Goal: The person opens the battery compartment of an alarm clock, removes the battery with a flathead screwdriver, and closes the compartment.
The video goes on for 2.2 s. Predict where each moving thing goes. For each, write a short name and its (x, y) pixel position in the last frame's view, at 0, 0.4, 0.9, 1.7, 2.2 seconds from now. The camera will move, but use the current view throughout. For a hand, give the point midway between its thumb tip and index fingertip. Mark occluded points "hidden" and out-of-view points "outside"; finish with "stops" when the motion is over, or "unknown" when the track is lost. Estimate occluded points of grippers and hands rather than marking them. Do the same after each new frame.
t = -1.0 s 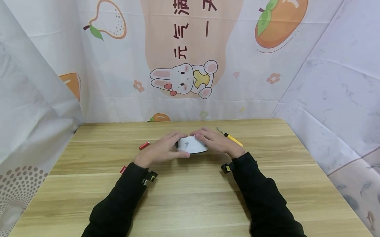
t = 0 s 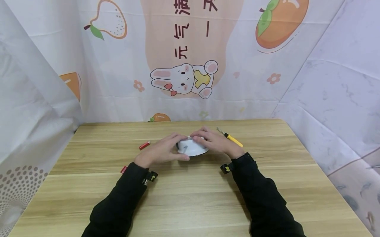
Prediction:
right hand: (195, 138) (195, 140) (194, 146) stops

